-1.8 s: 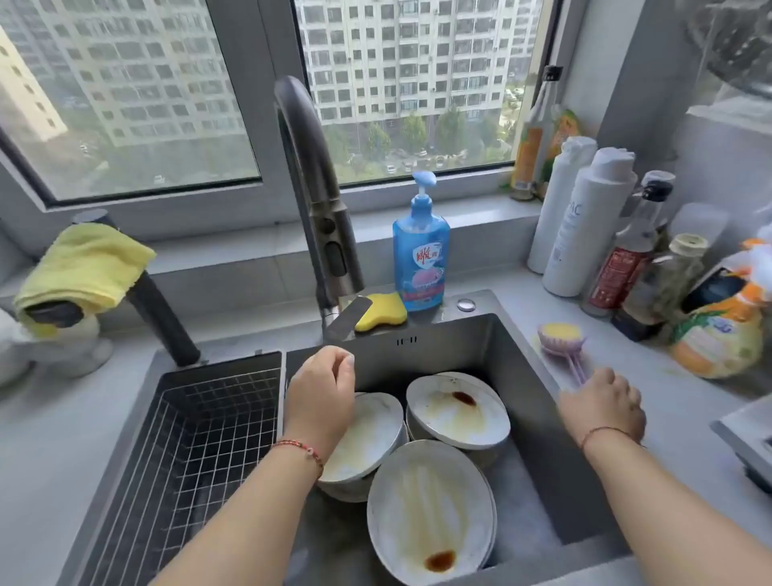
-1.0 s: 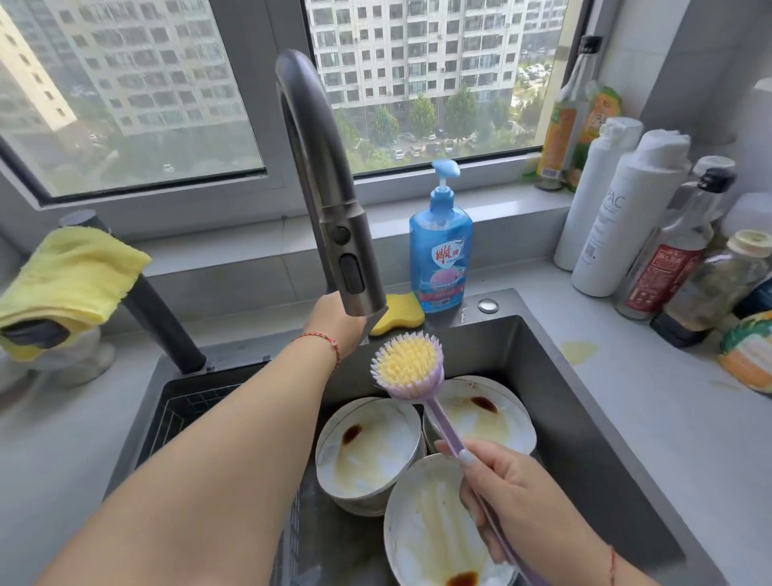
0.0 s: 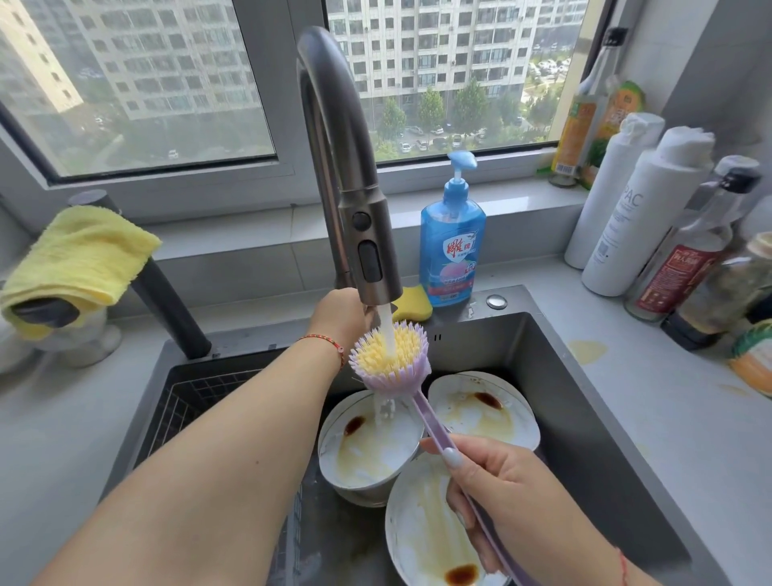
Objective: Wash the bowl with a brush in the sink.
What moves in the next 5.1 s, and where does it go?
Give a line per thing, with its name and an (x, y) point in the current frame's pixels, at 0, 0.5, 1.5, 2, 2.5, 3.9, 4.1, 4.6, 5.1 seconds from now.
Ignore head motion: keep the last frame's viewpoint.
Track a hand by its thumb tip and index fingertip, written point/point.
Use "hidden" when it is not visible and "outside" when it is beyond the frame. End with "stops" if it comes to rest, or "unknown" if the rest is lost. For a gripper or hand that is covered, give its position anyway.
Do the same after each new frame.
purple dish brush: (421, 402) (486, 399) (493, 242) (491, 244) (499, 247) (510, 462) (479, 459) (407, 515) (410, 529)
white shallow bowl: (370, 439) (370, 439) (370, 439) (370, 439) (370, 439) (377, 426) (389, 432) (425, 469) (413, 463)
left hand: (366, 312)/(356, 310) (375, 261)/(378, 258) (418, 182)/(471, 143) (420, 187)/(470, 150) (413, 181)/(464, 138) (369, 478)/(357, 455) (362, 476)/(362, 456) (347, 480)/(374, 470) (336, 472)/(363, 464)
right hand: (439, 443)/(409, 442) (538, 446)/(527, 409) (494, 265)/(476, 251) (491, 268)/(474, 253) (499, 278)/(480, 260) (530, 501)/(518, 493) (508, 500)/(484, 475) (431, 538)/(395, 495) (435, 547)/(403, 512)

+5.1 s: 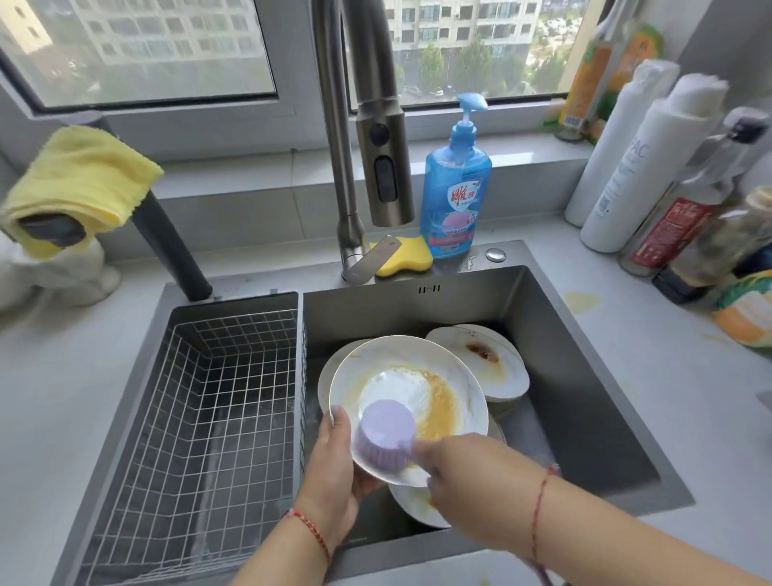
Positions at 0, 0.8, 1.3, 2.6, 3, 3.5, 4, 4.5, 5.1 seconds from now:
purple dish brush: (410, 447) (422, 384) (427, 373) (436, 359) (399, 420) (421, 444) (458, 410) (445, 369) (493, 371)
white shallow bowl: (408, 407) (411, 420) (408, 412) (401, 390) (397, 387) (387, 387) (387, 393) (402, 406) (411, 399)
left hand: (340, 401)/(364, 397) (350, 404)/(377, 400) (348, 398)/(373, 393) (339, 379)/(358, 372) (330, 379)/(357, 376) (320, 374)/(346, 372) (326, 376)/(348, 373) (332, 391)/(359, 389) (346, 388)/(338, 393)
right hand: (434, 460)/(404, 434) (442, 400)/(423, 401) (446, 395)/(425, 377) (455, 377)/(435, 362) (417, 425)/(404, 423) (444, 448)/(444, 455) (484, 428)/(471, 421) (463, 383)/(446, 368) (472, 399)/(468, 390)

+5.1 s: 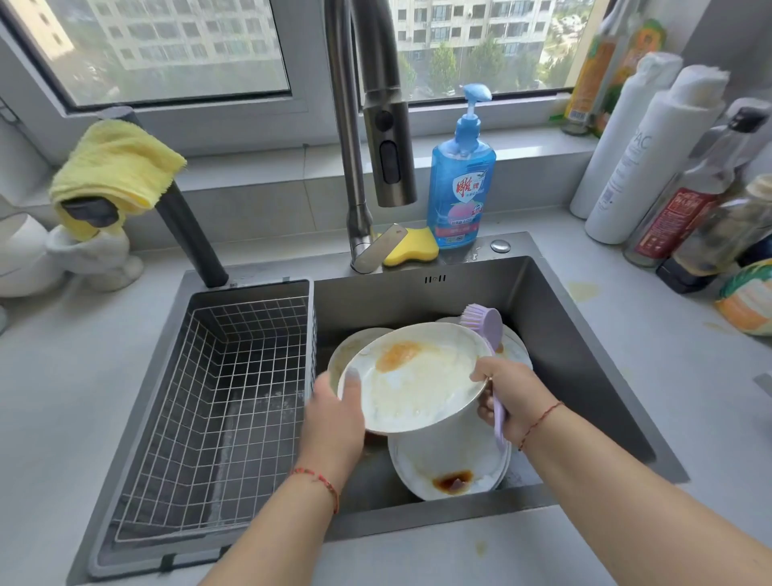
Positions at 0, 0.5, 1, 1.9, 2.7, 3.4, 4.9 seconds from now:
purple dish brush: (493, 352) (488, 352) (422, 367) (424, 352) (477, 317) (473, 318) (466, 350)
white shallow bowl: (415, 377) (412, 370) (403, 385) (396, 382) (394, 373) (374, 351) (381, 362)
left hand: (353, 365)/(346, 372) (395, 445)/(414, 410) (402, 382)/(390, 348) (398, 396)/(380, 356) (379, 379)/(355, 339) (376, 361)/(349, 328) (382, 373)/(343, 345)
right hand: (473, 378)/(469, 369) (462, 361)/(471, 351) (443, 392)/(413, 351) (445, 370)/(405, 346) (440, 361)/(467, 331) (484, 322)/(460, 302) (427, 366)/(443, 369)

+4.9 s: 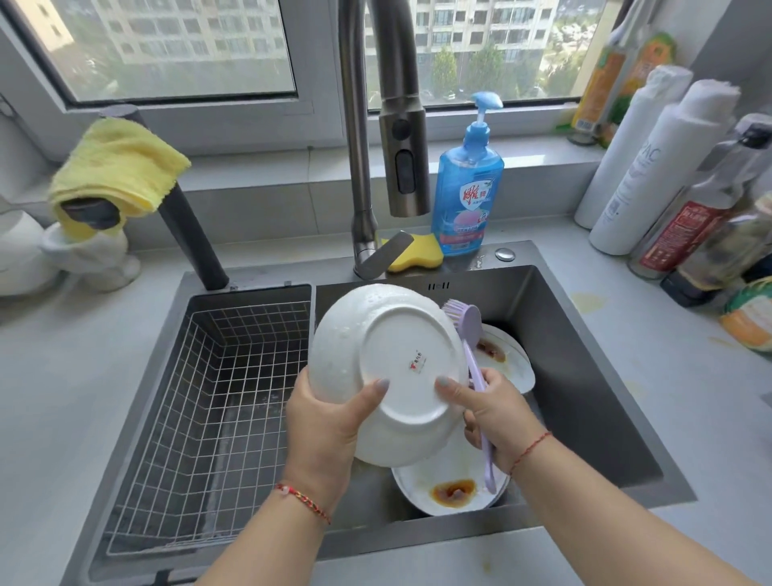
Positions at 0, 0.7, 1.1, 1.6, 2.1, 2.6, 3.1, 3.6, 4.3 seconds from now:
purple dish brush: (473, 362) (483, 336) (453, 343) (450, 338) (463, 380) (435, 342) (414, 355) (452, 332) (453, 381)
white shallow bowl: (387, 373) (379, 371) (384, 378) (376, 378) (355, 369) (372, 376) (367, 373) (362, 370) (310, 345)
left hand: (390, 387)/(348, 355) (378, 385)/(353, 353) (387, 394)/(357, 363) (382, 394)/(349, 356) (343, 373)/(329, 341) (368, 378)/(348, 345) (369, 376)/(350, 339) (348, 369)/(342, 334) (320, 352)/(290, 315)
right hand: (433, 378)/(448, 380) (492, 339)/(472, 324) (464, 362)/(434, 335) (462, 348)/(430, 342) (479, 397)/(448, 368) (447, 358)/(430, 312) (435, 372)/(407, 324) (469, 347)/(445, 342) (472, 405)/(453, 368)

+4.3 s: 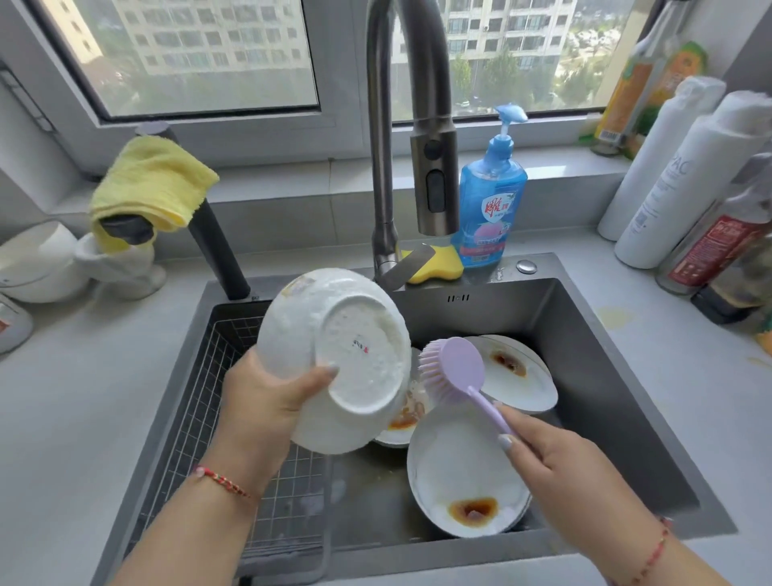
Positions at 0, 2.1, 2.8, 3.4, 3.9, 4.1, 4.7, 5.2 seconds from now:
purple dish brush: (480, 401) hidden (602, 400) (618, 401) (505, 438) (453, 414) (469, 391) (478, 385)
white shallow bowl: (334, 360) hidden (316, 272) stops
white shallow bowl: (509, 372) (509, 372) (506, 366) (511, 349) (459, 398) (470, 422) (444, 420) (450, 414)

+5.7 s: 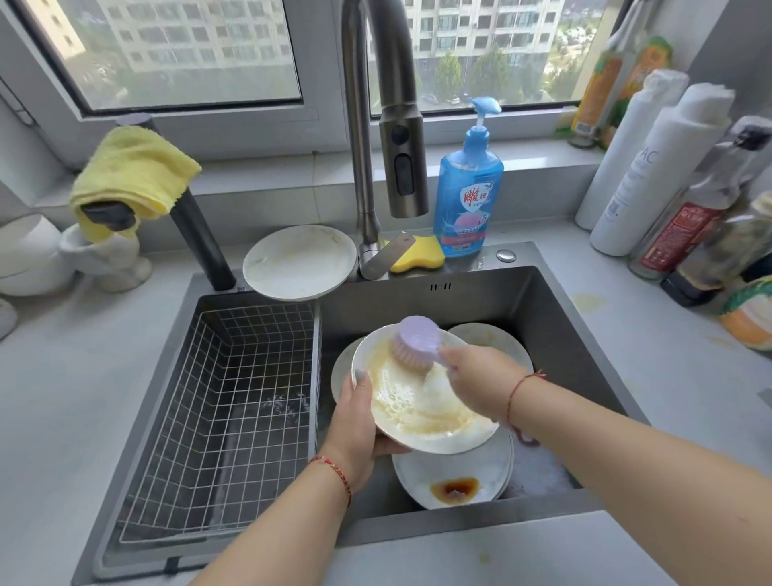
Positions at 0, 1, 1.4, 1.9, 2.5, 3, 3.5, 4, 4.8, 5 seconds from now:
purple dish brush: (438, 355) (419, 405) (464, 433) (494, 340) (508, 369) (494, 377) (421, 382) (419, 366) (486, 366) (484, 384)
white shallow bowl: (423, 388) (419, 401) (405, 388) (412, 385) (429, 386) (412, 390) (397, 383) (396, 380) (386, 364) (400, 358)
left hand: (362, 365)/(381, 364) (356, 368)/(375, 364) (345, 354)/(358, 351) (337, 363)/(359, 354) (375, 379)/(359, 358) (406, 451)/(417, 414) (392, 375)/(375, 350) (394, 380)/(376, 350) (389, 375)/(361, 356) (406, 375)/(369, 349)
right hand: (458, 371)/(440, 367) (442, 406)/(425, 414) (487, 436)/(485, 454) (494, 347)/(500, 361) (487, 397)/(479, 396) (472, 361)/(461, 390) (440, 407)/(415, 359) (440, 391)/(406, 350) (498, 379)/(481, 380) (454, 380)/(453, 393)

